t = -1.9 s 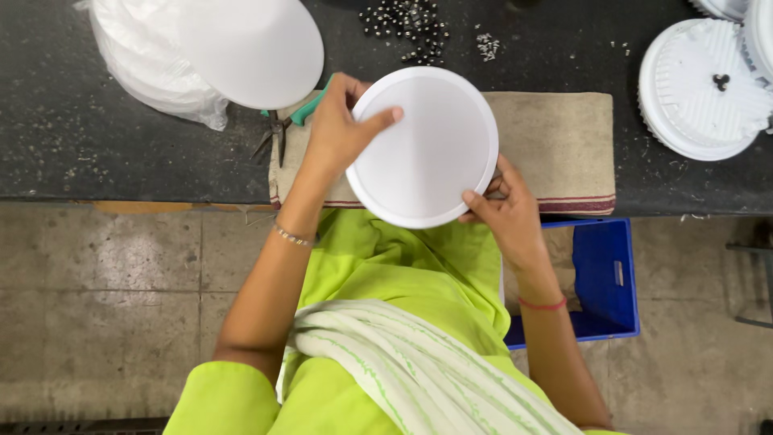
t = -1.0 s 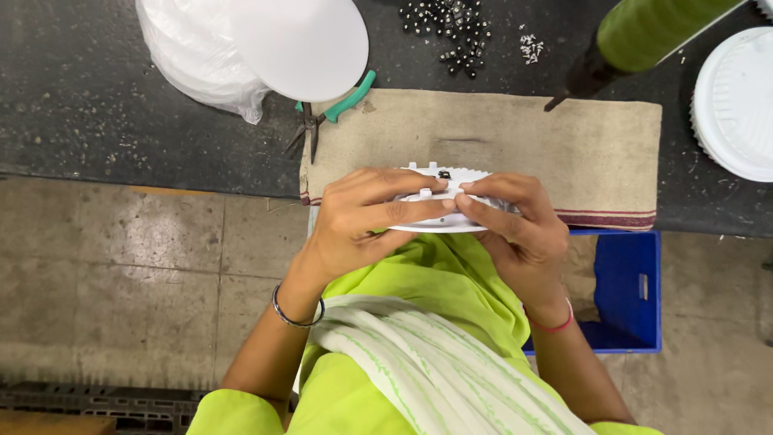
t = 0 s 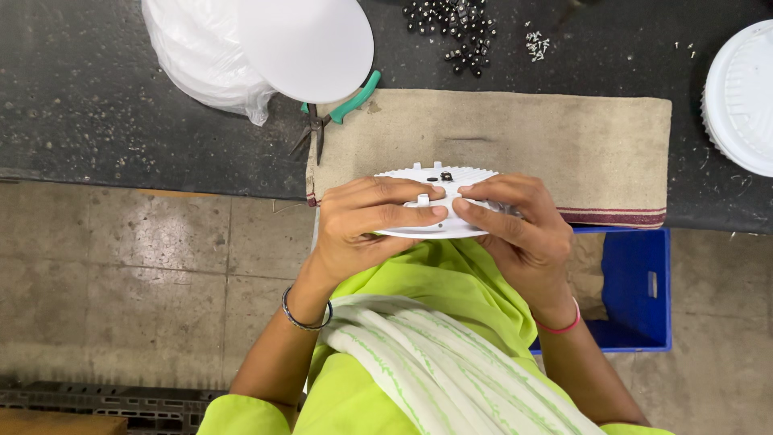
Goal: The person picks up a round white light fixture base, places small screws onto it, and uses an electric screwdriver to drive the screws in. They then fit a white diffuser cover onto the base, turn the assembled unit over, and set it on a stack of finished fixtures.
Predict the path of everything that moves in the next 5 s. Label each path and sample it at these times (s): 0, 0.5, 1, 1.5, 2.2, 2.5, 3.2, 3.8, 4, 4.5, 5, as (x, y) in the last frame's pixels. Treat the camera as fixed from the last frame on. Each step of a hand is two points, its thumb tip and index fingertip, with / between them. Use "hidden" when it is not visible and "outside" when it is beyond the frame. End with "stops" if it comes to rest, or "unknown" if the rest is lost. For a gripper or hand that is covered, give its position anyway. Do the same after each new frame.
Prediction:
round white light fixture with diffuser: (441, 203) (435, 197) (413, 145) (448, 152) (589, 183) (586, 163) (583, 172) (575, 133) (580, 129) (587, 122) (597, 113)
small silver screw: hidden hidden hidden hidden hidden hidden (633, 195) (621, 156) (629, 149) (630, 138) (631, 130)
left hand: (429, 231)/(438, 212) (414, 226)/(430, 209) (382, 133)/(365, 105) (425, 139)/(408, 110) (545, 205)/(596, 181) (543, 183)/(590, 155) (563, 212)/(627, 142) (580, 165)/(632, 94) (590, 161)/(638, 89) (595, 151)/(638, 90) (598, 143)/(638, 102)
right hand: (457, 229)/(459, 205) (452, 223)/(453, 195) (447, 199)/(511, 137) (472, 198)/(546, 131) (621, 21)/(623, 12) (617, 12)/(627, 0) (660, 207)/(648, 186) (641, 162)/(629, 151) (648, 155)/(633, 144) (648, 142)/(641, 128) (649, 131)/(647, 119)

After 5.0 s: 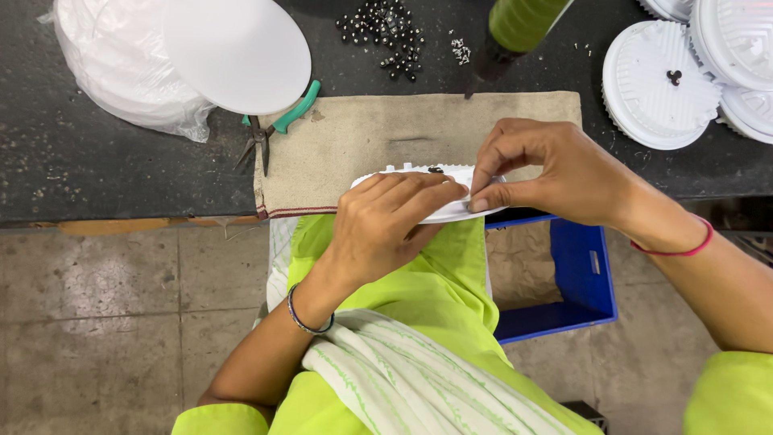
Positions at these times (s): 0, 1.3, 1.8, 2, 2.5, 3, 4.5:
round white light fixture with diffuser: (431, 195) (430, 181) (439, 178) (440, 172) (416, 176) (385, 130) (387, 191)
green electric screwdriver: (523, 22) (701, 109) (738, 91) (748, 75) (715, 6) outside outside
left hand: (442, 218)/(457, 189) (418, 200)/(438, 168) (434, 198)/(446, 159) (439, 196)/(440, 135) (414, 195)/(414, 146) (313, 142)/(288, 105) (343, 212)/(369, 196)
right hand: (481, 206)/(480, 193) (642, 77)/(620, 120) (654, 67)/(635, 109) (660, 33)/(645, 76) outside/(628, 13) (415, 175)/(428, 136) (647, 211)/(648, 214)

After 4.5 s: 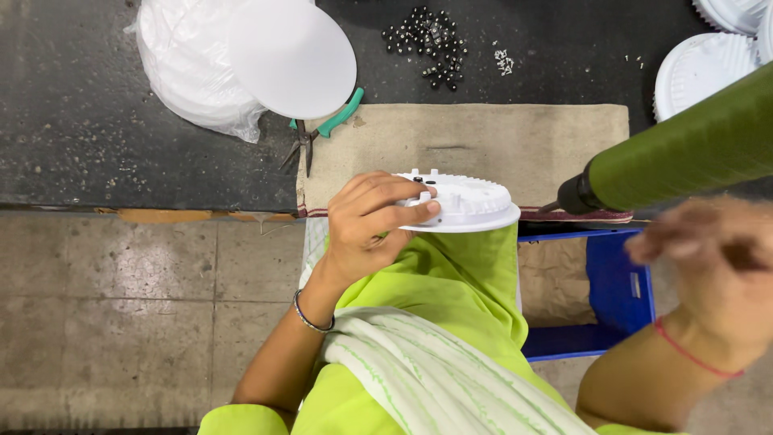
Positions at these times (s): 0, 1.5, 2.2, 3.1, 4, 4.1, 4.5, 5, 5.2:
round white light fixture with diffuser: (444, 203) (458, 187) (450, 215) (455, 211) (462, 184) (460, 181) (458, 170) stops
green electric screwdriver: (688, 147) (688, 147) (688, 147) hidden (674, 18) (682, 21) (724, 103) (747, 66) (745, 60)
small silver screw: hidden (547, 79) (480, 244) (482, 222) hidden hidden hidden hidden hidden
left hand: (404, 219)/(430, 207) (423, 209)/(449, 192) (431, 240)/(460, 223) (456, 228)/(472, 195) (437, 202)/(462, 176) (436, 201)/(461, 176) (431, 192)/(453, 162) stops
right hand: (680, 234)/(681, 237) (552, 88)/(553, 86) (496, 247)/(492, 234) (517, 225)/(498, 218) outside outside (735, 38)/(710, 48) (729, 35)/(684, 66) (730, 21)/(678, 66)

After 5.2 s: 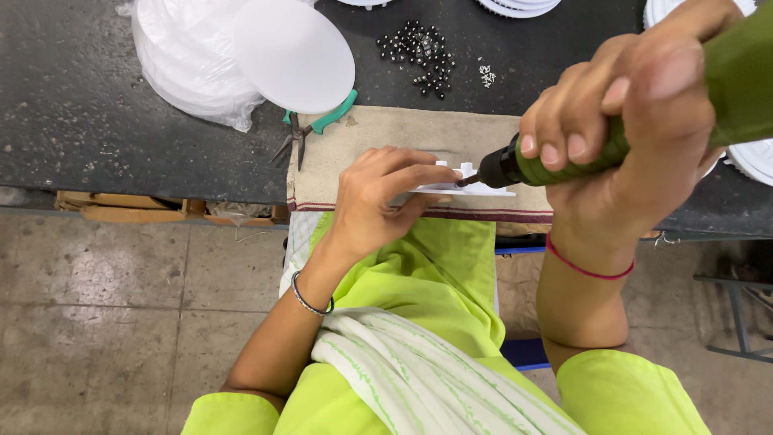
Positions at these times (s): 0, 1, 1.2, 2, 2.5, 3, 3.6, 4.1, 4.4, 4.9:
round white light fixture with diffuser: (448, 181) (438, 178) (433, 188) (409, 161) (499, 161) (689, 75) (751, 44) (751, 49) (749, 53) (755, 41)
green electric screwdriver: (676, 109) (707, 77) (633, 45) outside outside stops
left hand: (426, 198)/(447, 172) (434, 194)/(438, 158) (414, 201)/(427, 167) (389, 134)/(377, 110) (477, 149)/(482, 121) (460, 183)/(472, 138) (389, 150)/(395, 128) (398, 147)/(402, 127) stops
right hand: (662, 84)/(629, 110) (646, 53)/(636, 93) outside/(589, 16) (458, 160)/(466, 142) (509, 216)/(510, 172) (711, 130)/(695, 117) outside/(769, 45) outside/(769, 66) outside outside

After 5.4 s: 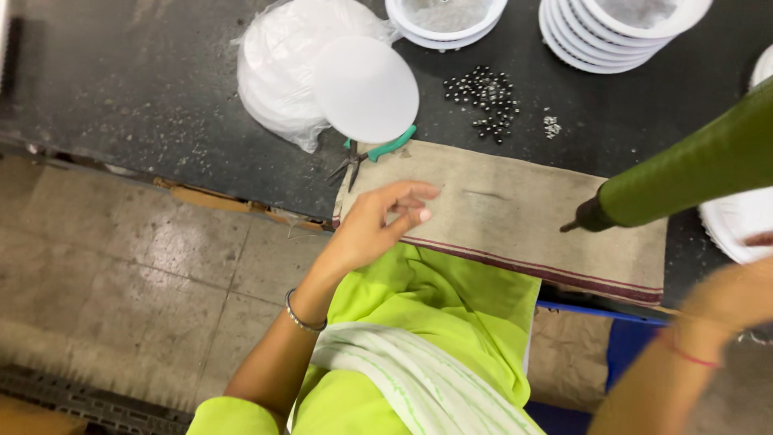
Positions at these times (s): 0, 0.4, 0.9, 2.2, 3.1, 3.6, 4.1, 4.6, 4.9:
green electric screwdriver: (694, 167) (694, 167) (694, 167) (672, 140) (616, 108) (585, 99) (582, 86) (586, 96) (583, 93)
round white ribbed fixture base: (447, 8) (447, 8) outside (464, 214) (460, 196) (451, 192) (459, 186) (465, 193) (467, 189)
left hand: (425, 213)/(432, 191) (409, 93)/(409, 63) (449, 33)/(453, 19) (413, 232)/(400, 190) (450, 260)/(439, 174) (443, 261)/(412, 157) (451, 254)/(419, 152) (456, 265)/(422, 158) (458, 260)/(424, 153)

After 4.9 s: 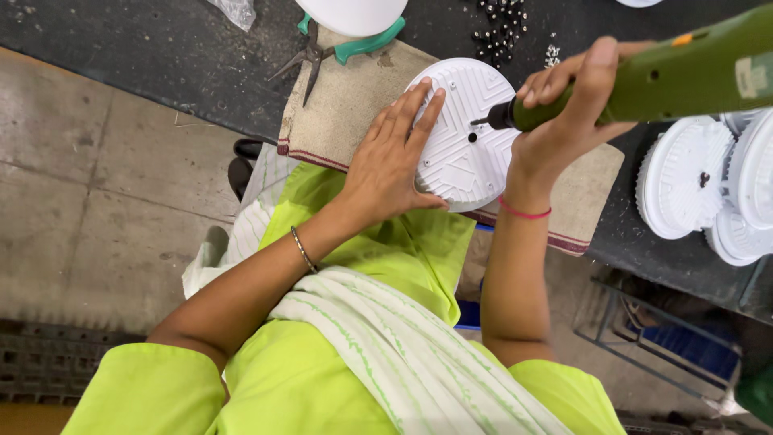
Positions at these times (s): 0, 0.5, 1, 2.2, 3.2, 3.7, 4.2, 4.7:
green electric screwdriver: (652, 80) (662, 75) (700, 89) (682, 109) (707, 229) (687, 209) (678, 202) (661, 203)
left hand: (442, 209)/(437, 89) (439, 198)/(433, 78) (442, 218)/(435, 103) (444, 213)/(440, 99) (473, 49)/(477, 41) (489, 19)/(487, 14) (481, 16)/(485, 14) (480, 131)/(483, 126)
right hand: (603, 50)/(601, 47) (580, 38)/(575, 41) (657, 78)/(618, 100) (607, 84)/(619, 75) (711, 208)/(726, 202) (657, 198)/(643, 212) (646, 195)/(638, 211) (647, 192)/(673, 184)

